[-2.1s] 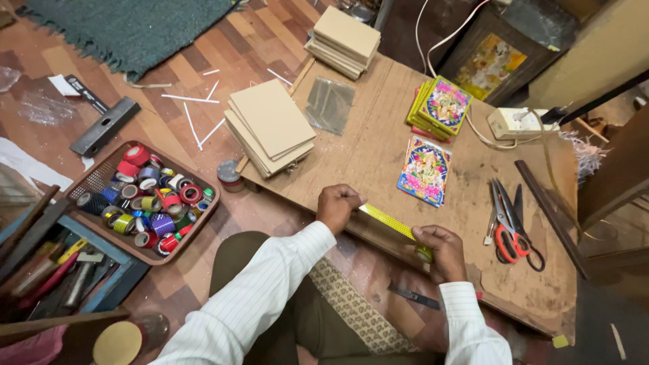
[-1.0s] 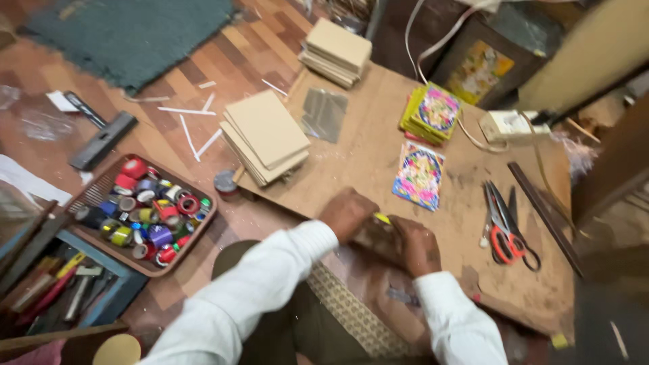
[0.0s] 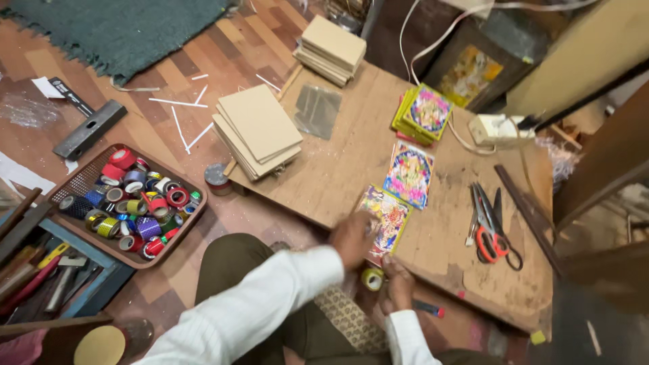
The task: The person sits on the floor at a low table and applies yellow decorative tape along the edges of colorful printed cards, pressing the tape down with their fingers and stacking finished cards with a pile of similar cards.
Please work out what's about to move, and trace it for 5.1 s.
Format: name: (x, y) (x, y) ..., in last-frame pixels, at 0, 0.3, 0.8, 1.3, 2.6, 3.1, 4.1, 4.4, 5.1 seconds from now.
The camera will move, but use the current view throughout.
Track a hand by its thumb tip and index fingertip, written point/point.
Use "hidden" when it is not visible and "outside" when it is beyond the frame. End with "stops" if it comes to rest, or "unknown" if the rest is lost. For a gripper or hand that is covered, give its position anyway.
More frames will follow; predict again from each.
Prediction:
colorful printed deity card with red base and yellow taped edges: (383, 222) (371, 229) (371, 228) (371, 228) (373, 232) (373, 232) (371, 230) (373, 234) (392, 219)
left hand: (375, 233)/(374, 221) (355, 280)/(351, 274) (352, 255)/(347, 252) (363, 284)/(362, 272) (333, 257)/(335, 242) (337, 249)/(334, 243) (338, 251)/(337, 252) (338, 253)/(339, 255) (386, 211)/(381, 184)
right hand: (385, 253)/(380, 249) (377, 252)/(370, 249) (377, 256)/(372, 252) (376, 254)/(370, 252) (377, 279)/(383, 271) (380, 274)/(382, 272) (358, 254)/(365, 254) (350, 253)/(352, 249) (410, 231)/(411, 220)

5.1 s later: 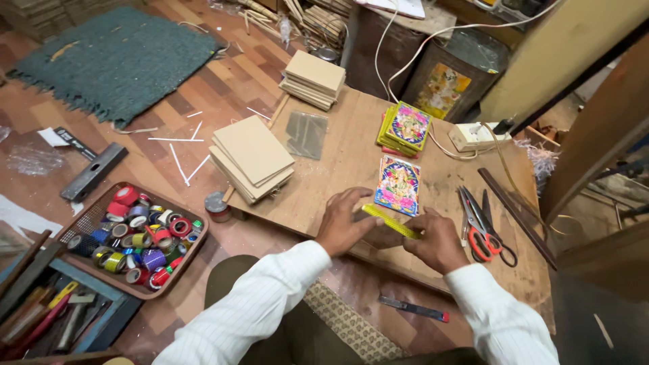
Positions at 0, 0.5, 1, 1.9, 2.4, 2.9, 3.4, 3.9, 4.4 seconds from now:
colorful printed deity card with red base and yellow taped edges: (385, 229) (387, 234) (369, 228) (370, 228) (380, 229) stops
flat blade knife with red and blue handle: (414, 308) (414, 308) (414, 308) (414, 308) (414, 308) (428, 315) (403, 286) (398, 269) (399, 269)
left hand: (379, 221)/(371, 197) (387, 220)/(382, 219) (361, 211)/(357, 212) (363, 210)/(363, 212) (361, 211)/(362, 214) (361, 210)/(360, 213) (367, 213)/(367, 215) stops
right hand: (405, 239)/(405, 229) (398, 234)/(399, 229) (400, 219)/(401, 220) (378, 229)/(375, 216) (416, 237)/(413, 231) (401, 302)/(398, 300) (399, 277)/(414, 253) (395, 260)/(403, 236) (396, 259)/(401, 234)

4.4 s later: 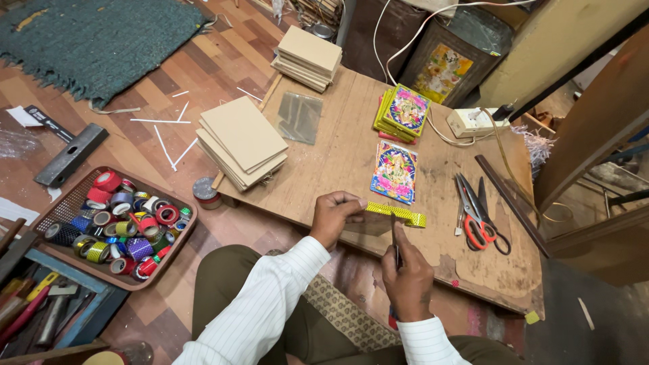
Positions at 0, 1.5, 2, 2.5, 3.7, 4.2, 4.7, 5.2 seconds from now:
roll of yellow decorative tape: (418, 220) (420, 228) (418, 222) hidden hidden (414, 220) (405, 216) (414, 228)
flat blade knife with red and blue handle: (396, 259) (372, 262) (375, 284) stops
left hand: (362, 202)/(363, 205) (364, 210)/(364, 212) (361, 202)/(361, 205) (362, 197)/(362, 202) (365, 204)/(361, 198) (369, 207)/(374, 197) (355, 211)/(369, 197) (360, 211)/(379, 186)
right hand: (392, 247)/(398, 222) (383, 237)/(405, 214) (385, 281)/(386, 280) (395, 221)/(391, 209) (394, 212)/(395, 199) (351, 243)/(360, 236) (325, 251)/(337, 240) (366, 241)/(362, 235)

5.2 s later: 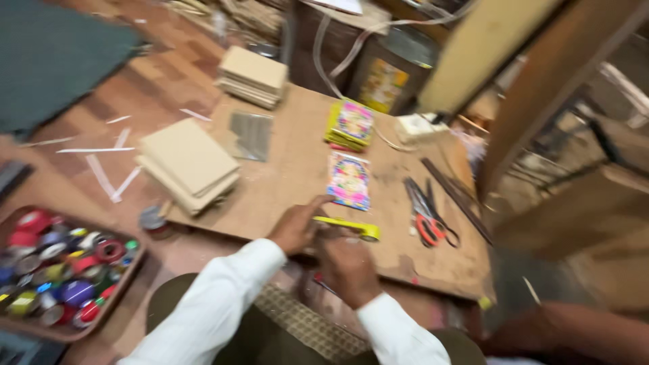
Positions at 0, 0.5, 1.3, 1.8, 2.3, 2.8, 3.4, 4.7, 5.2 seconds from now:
colorful printed deity card with red base and yellow taped edges: (333, 232) (332, 238) (328, 240) (326, 228) (321, 240) (318, 246) stops
roll of yellow decorative tape: (371, 233) hidden hidden hidden (329, 284) hidden hidden hidden hidden
left hand: (319, 223)/(334, 196) (322, 227)/(329, 205) (313, 229)/(321, 220) (310, 222)/(306, 199) (333, 299)/(324, 279) (306, 292)/(302, 291) (274, 269)/(270, 256) (280, 263)/(274, 259) (280, 266)/(275, 264)
right hand: (327, 252)/(323, 246) (346, 231)/(345, 225) (340, 235)/(332, 227) (346, 231)/(346, 226) (340, 253)/(334, 252) (336, 262)/(331, 262) (342, 261)/(338, 263) (347, 279)/(350, 276) (351, 274)/(356, 269)

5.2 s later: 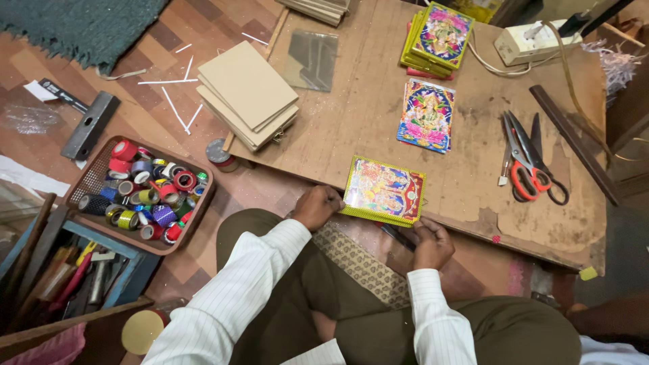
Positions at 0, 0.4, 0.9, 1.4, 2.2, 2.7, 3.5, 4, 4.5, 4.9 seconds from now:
colorful printed deity card with red base and yellow taped edges: (384, 191) (386, 191) (392, 193) (397, 188) stops
flat blade knife with red and blue handle: (399, 237) (399, 237) (399, 237) (399, 237) (414, 250) (432, 263) (370, 269) (368, 266) (366, 264) (366, 260)
left hand: (343, 204)/(337, 202) (343, 210)/(341, 209) (350, 211)/(349, 211) (356, 207)/(355, 210) (351, 204)/(353, 206) (352, 203)/(354, 202) (366, 206)/(367, 202) stops
right hand: (418, 219)/(424, 214) (395, 207)/(413, 207) (381, 205)/(375, 200) (398, 223)/(400, 218) (591, 247)/(599, 252) (466, 237)/(478, 241) (372, 238)/(372, 221) (373, 234)/(371, 218) (373, 235)/(371, 216) (371, 228)/(370, 213)

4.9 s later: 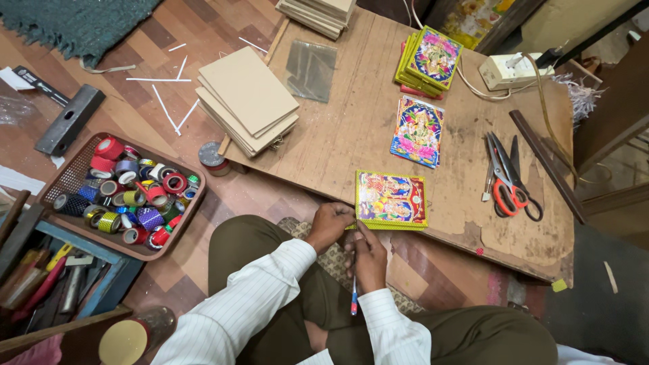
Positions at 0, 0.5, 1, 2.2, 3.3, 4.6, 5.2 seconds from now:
colorful printed deity card with red base and yellow taped edges: (390, 201) (390, 201) (390, 201) (416, 200) (392, 198) (383, 197) (394, 201)
flat blade knife with red and blue handle: (355, 270) (357, 275) (357, 274) (341, 294) stops
left hand: (352, 215)/(354, 214) (353, 216)/(355, 214) (352, 218)/(354, 216) (349, 190)/(347, 163) (359, 171)/(358, 173) (361, 172)/(360, 174) (371, 188)/(382, 180)
right hand: (358, 238)/(357, 222) (359, 245)/(359, 228) (360, 245)/(358, 229) (400, 222)/(408, 220) (428, 189)/(426, 187) (393, 204)/(389, 183) (407, 198)/(402, 184)

